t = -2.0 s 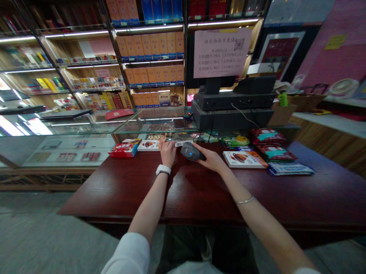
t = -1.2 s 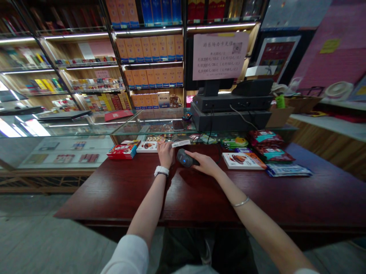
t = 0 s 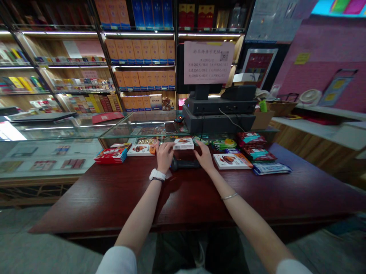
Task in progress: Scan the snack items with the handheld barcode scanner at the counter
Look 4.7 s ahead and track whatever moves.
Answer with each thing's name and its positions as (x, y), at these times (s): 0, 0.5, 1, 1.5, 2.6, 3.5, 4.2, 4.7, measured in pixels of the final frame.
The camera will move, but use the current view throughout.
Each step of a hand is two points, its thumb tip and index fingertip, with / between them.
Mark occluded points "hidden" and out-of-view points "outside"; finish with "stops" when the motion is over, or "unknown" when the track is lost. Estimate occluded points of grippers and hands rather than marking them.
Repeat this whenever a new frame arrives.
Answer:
white and orange chocolate box: (184, 143) (189, 147) (187, 147) (209, 152) (232, 157) stops
left hand: (172, 148)/(175, 145) (177, 150)/(180, 147) (178, 152)/(185, 145) (201, 162)/(204, 157) (222, 168)/(225, 162) (221, 170)/(225, 161) (217, 166)/(219, 154) (184, 156)/(185, 146)
right hand: (196, 151)/(194, 141) (201, 149)/(197, 144) (196, 151)/(193, 147) (219, 160)/(213, 156) (241, 168)/(238, 162) (247, 169)/(240, 160) (236, 165)/(235, 156) (196, 157)/(194, 147)

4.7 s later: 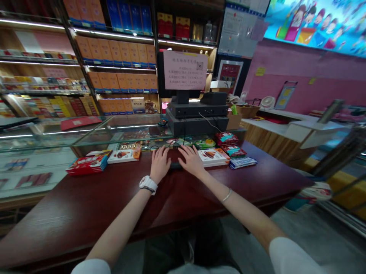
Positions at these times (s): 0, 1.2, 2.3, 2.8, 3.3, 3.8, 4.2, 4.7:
white and orange chocolate box: (125, 155) (125, 155) (128, 160) (126, 147) (146, 139) (173, 141) (171, 143) (171, 144)
left hand: (168, 158)/(169, 148) (122, 165)/(120, 156) (123, 169)/(119, 161) (120, 159)/(115, 150) (137, 151)/(135, 143) (159, 152)/(163, 146) (154, 155)/(159, 146) (155, 155)/(159, 147)
right hand: (180, 158)/(178, 149) (129, 168)/(133, 157) (136, 167)/(139, 158) (137, 160)/(134, 146) (159, 152)/(156, 140) (182, 151)/(181, 142) stops

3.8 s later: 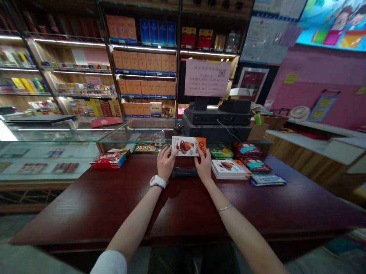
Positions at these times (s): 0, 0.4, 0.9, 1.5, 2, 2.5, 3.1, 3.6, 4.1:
black handheld barcode scanner: (183, 172) (183, 172) (183, 172) (183, 172) (183, 172) (183, 172) (183, 172) (183, 172) (173, 171)
white and orange chocolate box: (189, 146) (186, 148) (186, 149) (184, 154) (188, 156) (184, 157) (182, 157) (172, 151) (170, 152)
left hand: (173, 155)/(178, 150) (169, 157)/(174, 149) (169, 158)/(174, 150) (173, 159)/(177, 154) (176, 160)/(180, 157) (175, 160)/(178, 156) (175, 160)/(179, 156) (164, 156)/(167, 152) (162, 156)/(165, 151)
right hand: (197, 157)/(197, 148) (195, 158)/(194, 150) (197, 156)/(196, 149) (195, 158)/(191, 151) (188, 160)/(183, 157) (195, 160)/(190, 156) (191, 161)/(186, 156) (184, 165)/(182, 154) (179, 177)/(175, 167)

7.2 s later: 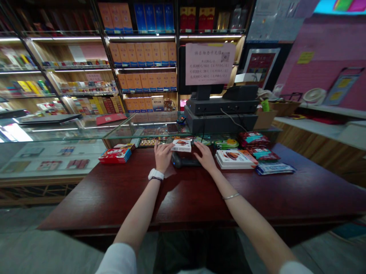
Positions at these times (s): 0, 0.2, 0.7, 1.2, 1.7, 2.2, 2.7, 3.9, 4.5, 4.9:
white and orange chocolate box: (181, 145) (187, 148) (190, 148) (201, 148) (235, 152) (237, 154) stops
left hand: (171, 148)/(174, 145) (175, 150)/(180, 148) (182, 154)/(185, 149) (189, 157)/(195, 156) (225, 163)/(229, 159) (229, 163)/(231, 158) (225, 163)/(227, 156) (229, 170)/(224, 152) (226, 167)/(224, 155) (224, 167)/(225, 153)
right hand: (196, 153)/(195, 142) (198, 154)/(193, 145) (198, 152)/(193, 147) (204, 156)/(199, 153) (239, 161)/(231, 156) (244, 162)/(243, 155) (253, 163)/(252, 153) (253, 167)/(255, 154) (252, 166)/(254, 154) (252, 163)/(254, 152)

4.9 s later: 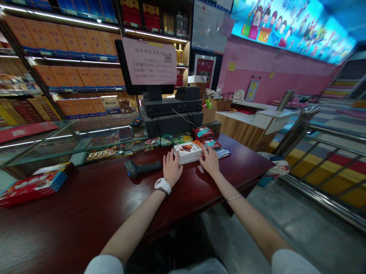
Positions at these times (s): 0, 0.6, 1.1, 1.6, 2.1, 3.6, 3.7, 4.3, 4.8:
red and blue candy box: (33, 185) (33, 185) (33, 185) (33, 185) (38, 185) (66, 187) (67, 187) (93, 162) (132, 149)
red and blue candy box: (34, 195) (34, 195) (34, 195) (34, 195) (37, 195) (64, 199) (65, 199) (57, 194) (57, 194)
left hand: (179, 165)/(179, 152) (143, 169)/(142, 155) (74, 187)/(71, 176) (10, 202)/outside (8, 200)/(8, 193) (46, 214)/(43, 199) (49, 211)/(44, 197) (80, 181)/(75, 177) (121, 163)/(118, 158)
right hand: (201, 156)/(202, 145) (158, 164)/(154, 151) (99, 187)/(90, 174) (55, 211)/(53, 191) (47, 204)/(49, 183) (86, 202)/(81, 181) (88, 201)/(80, 180) (111, 171)/(106, 162) (145, 156)/(143, 152)

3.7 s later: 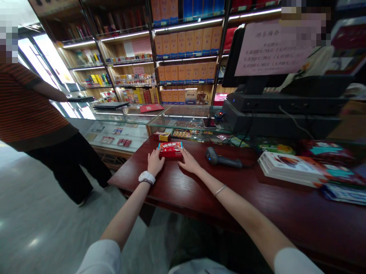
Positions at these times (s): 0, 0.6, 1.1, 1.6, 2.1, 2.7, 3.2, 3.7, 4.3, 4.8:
red and blue candy box: (170, 148) (191, 138) (221, 137) (218, 142) (215, 144) (219, 140) (226, 142) (227, 143) (216, 144) (216, 144)
left hand: (162, 157)/(161, 148) (183, 147)/(180, 143) (211, 146)/(209, 141) (207, 149)/(202, 135) (204, 152)/(201, 139) (210, 148)/(210, 135) (213, 150)/(216, 139) (214, 151)/(217, 144) (209, 148)/(210, 133) (207, 149)/(209, 135)
right hand: (180, 163)/(179, 147) (202, 149)/(200, 141) (233, 149)/(231, 144) (233, 151)/(229, 147) (229, 152)/(225, 148) (229, 154)/(226, 142) (222, 152)/(218, 141) (221, 151)/(214, 145) (221, 153)/(218, 150) (222, 152)/(223, 147)

